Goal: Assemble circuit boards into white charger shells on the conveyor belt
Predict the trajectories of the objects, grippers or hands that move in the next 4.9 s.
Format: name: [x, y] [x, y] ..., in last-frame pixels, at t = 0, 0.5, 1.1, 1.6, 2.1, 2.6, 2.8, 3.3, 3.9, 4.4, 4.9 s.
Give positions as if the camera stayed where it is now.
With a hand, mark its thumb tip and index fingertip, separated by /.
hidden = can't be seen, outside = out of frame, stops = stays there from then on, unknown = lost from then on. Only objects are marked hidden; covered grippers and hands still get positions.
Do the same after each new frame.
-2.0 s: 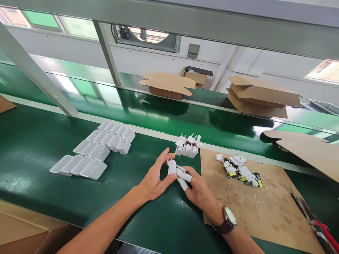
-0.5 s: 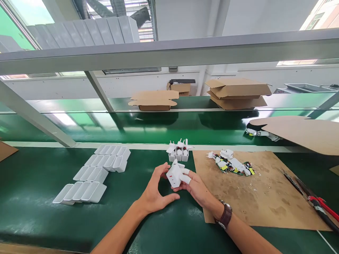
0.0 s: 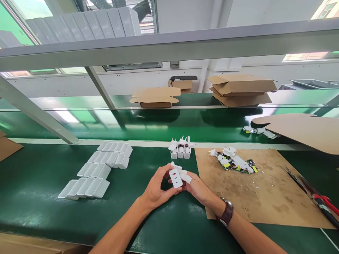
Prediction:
white charger with plug cap: [176, 176] [162, 158] [168, 152] stops
white charger shell: [122, 160] [122, 160] [122, 160] [139, 158] [165, 168] [165, 170] [165, 172] [167, 173] [167, 172] [166, 172] [164, 172]
circuit board with plug cap: hidden hidden hidden hidden [225, 162] [207, 182] [186, 190] [181, 187] stops
bunch of circuit boards with plug caps: [258, 131] [258, 131] [258, 131] [258, 131] [258, 131] [258, 131] [258, 131] [220, 133] [196, 128] [216, 137] [232, 169]
left hand: [177, 186]/[170, 165] [163, 165]/[154, 151] [162, 162]/[159, 149] [138, 162]/[138, 165] [171, 173]/[164, 175] [170, 176]/[163, 177] stops
right hand: [177, 173]/[169, 173] [176, 183]/[171, 171] [177, 189]/[168, 178] [174, 191]/[166, 180] [228, 169]/[222, 164] [211, 187]/[201, 167] [196, 191]/[188, 171] [218, 132]/[219, 127] [196, 130]/[196, 125] [216, 142]/[210, 133] [241, 172]/[224, 164]

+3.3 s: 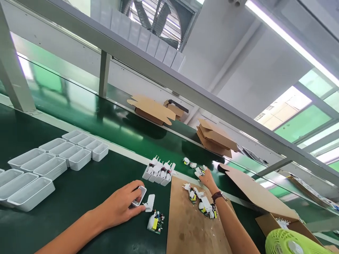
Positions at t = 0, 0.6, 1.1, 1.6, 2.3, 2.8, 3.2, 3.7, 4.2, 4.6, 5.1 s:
white charger shell: [139, 195] [139, 194] [138, 194] [138, 195] [137, 192] [139, 193] [136, 194] [146, 201] [146, 201] [146, 201] [148, 206]
circuit board with plug cap: [156, 222] [156, 222] [156, 222] [156, 222] [156, 222] [151, 213] [158, 203] [163, 204] [162, 204] [162, 204] [160, 208]
bunch of circuit boards with plug caps: [199, 170] [181, 156] [196, 173] [202, 210] [200, 206] stops
left hand: [142, 204]/[135, 203] [141, 203]/[136, 203] [142, 201]/[136, 202] [143, 203]/[136, 202] [141, 205]/[140, 194] [135, 206]/[147, 180] [140, 208]/[143, 175] [141, 206]/[154, 187] [140, 206]/[153, 189] [140, 206]/[153, 189] [143, 212]/[156, 192]
right hand: [195, 168]/[198, 163] [179, 158]/[180, 153] [194, 177]/[192, 167] [210, 215]/[198, 202] [169, 205]/[162, 189] [160, 221]/[151, 202] [163, 210]/[161, 195] [163, 215]/[166, 200] [162, 216]/[163, 197] [161, 215]/[164, 197] [157, 217]/[157, 198]

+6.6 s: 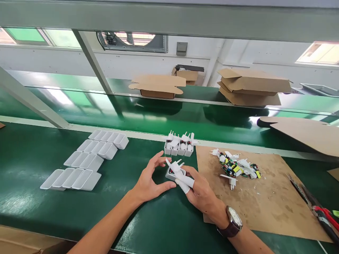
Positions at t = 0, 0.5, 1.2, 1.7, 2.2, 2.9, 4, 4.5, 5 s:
white charger with plug cap: [168, 147] [168, 147] [168, 147] [168, 147] [168, 147] [168, 138] [112, 119] stops
row of white chargers: [182, 147] [182, 147] [182, 147] [182, 147] [182, 147] [181, 138] [124, 118] stops
white charger shell: [174, 174] [176, 174] [183, 183] [182, 182] [158, 157] [159, 139] [106, 119] stops
white charger shell: [122, 142] [122, 142] [122, 142] [122, 142] [122, 142] [122, 142] [122, 137] [161, 156] [161, 159]
circuit board with plug cap: hidden hidden hidden hidden hidden hidden hidden [231, 166] [194, 169]
left hand: [174, 183]/[164, 152] [172, 177]/[166, 154] [179, 188]/[171, 159] [178, 186]/[173, 162] [161, 157]/[151, 142] [165, 140]/[159, 129] [125, 143]/[125, 139] [163, 160]/[157, 164] [163, 166]/[158, 166]
right hand: [183, 180]/[173, 172] [178, 180]/[173, 172] [182, 170]/[173, 169] [179, 170]/[172, 170] [189, 165]/[186, 157] [186, 145]/[188, 134] [210, 144]/[210, 134] [231, 173]/[226, 159] [195, 174]/[187, 157]

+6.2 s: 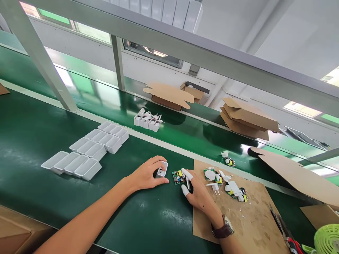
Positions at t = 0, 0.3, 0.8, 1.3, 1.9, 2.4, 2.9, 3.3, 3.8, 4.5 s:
white charger shell: [163, 169] [162, 169] [164, 174] [166, 176] [167, 177] [167, 177] [167, 177] [167, 177] [167, 177] [169, 180]
circuit board with plug cap: [179, 176] [179, 176] [183, 175] [180, 181] [177, 180] [178, 179] [179, 180] [179, 180] [179, 180] [178, 184]
left hand: [166, 179]/[164, 171] [158, 176]/[168, 159] [166, 187]/[169, 164] [166, 180]/[174, 164] [168, 182]/[176, 168] [168, 182]/[176, 169] [169, 183]/[176, 169] [170, 184]/[176, 170] [169, 184]/[176, 170] [170, 188]/[178, 173]
right hand: [186, 185]/[181, 168] [188, 183]/[178, 167] [188, 181]/[188, 167] [185, 191]/[188, 176] [186, 193]/[183, 176] [186, 192]/[184, 175] [186, 191]/[186, 174] [185, 191]/[186, 174] [185, 190]/[187, 175] [176, 192]/[179, 176]

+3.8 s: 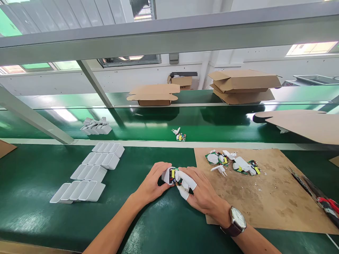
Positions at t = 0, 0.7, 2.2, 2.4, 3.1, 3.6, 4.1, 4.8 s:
white charger shell: [167, 176] [170, 178] [180, 177] [189, 171] [176, 175] stops
circuit board with plug cap: [174, 176] [176, 179] [182, 176] [191, 171] [179, 175] [179, 174] [180, 172] [176, 175]
left hand: [171, 182]/[172, 166] [173, 185]/[175, 169] [218, 165]/[219, 152] [188, 187]/[187, 158] [172, 177]/[172, 160] [177, 185]/[164, 153] [169, 176]/[163, 155] [165, 174]/[167, 161]
right hand: [185, 183]/[178, 169] [177, 187]/[174, 172] [176, 182]/[178, 171] [181, 173]/[188, 154] [182, 179]/[176, 169] [180, 180]/[172, 171] [183, 180]/[175, 172] [183, 181]/[179, 171]

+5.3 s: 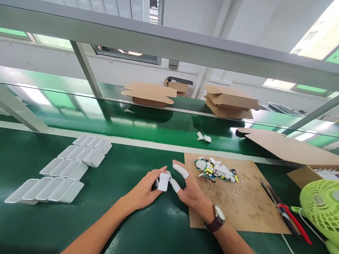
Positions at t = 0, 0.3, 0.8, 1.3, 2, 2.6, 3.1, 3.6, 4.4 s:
white charger shell: [163, 179] [162, 180] [161, 183] [167, 190] [165, 196] [160, 194] [161, 192] [178, 210] [190, 229]
circuit board with plug cap: hidden hidden hidden [170, 192] [169, 197] [163, 193] [163, 192] [181, 210] [195, 234]
circuit board with plug cap: [206, 138] [206, 138] [194, 140] [212, 172] [212, 166] stops
red-handled pliers: [283, 210] [283, 210] [283, 210] [283, 210] [283, 210] [283, 210] [286, 211] [260, 217] [210, 230]
left hand: [162, 186]/[167, 169] [163, 190]/[167, 166] [159, 193]/[171, 172] [167, 194]/[173, 172] [166, 201]/[172, 188] [163, 195]/[167, 182] [165, 194]/[168, 180] [179, 209]/[193, 194] [189, 224]/[209, 208]
right hand: [175, 178]/[173, 165] [195, 147]/[196, 136] [192, 138]/[194, 134] [215, 176]/[209, 161] [168, 206]/[174, 198] [197, 199]/[195, 189] [289, 218]/[291, 216] unknown

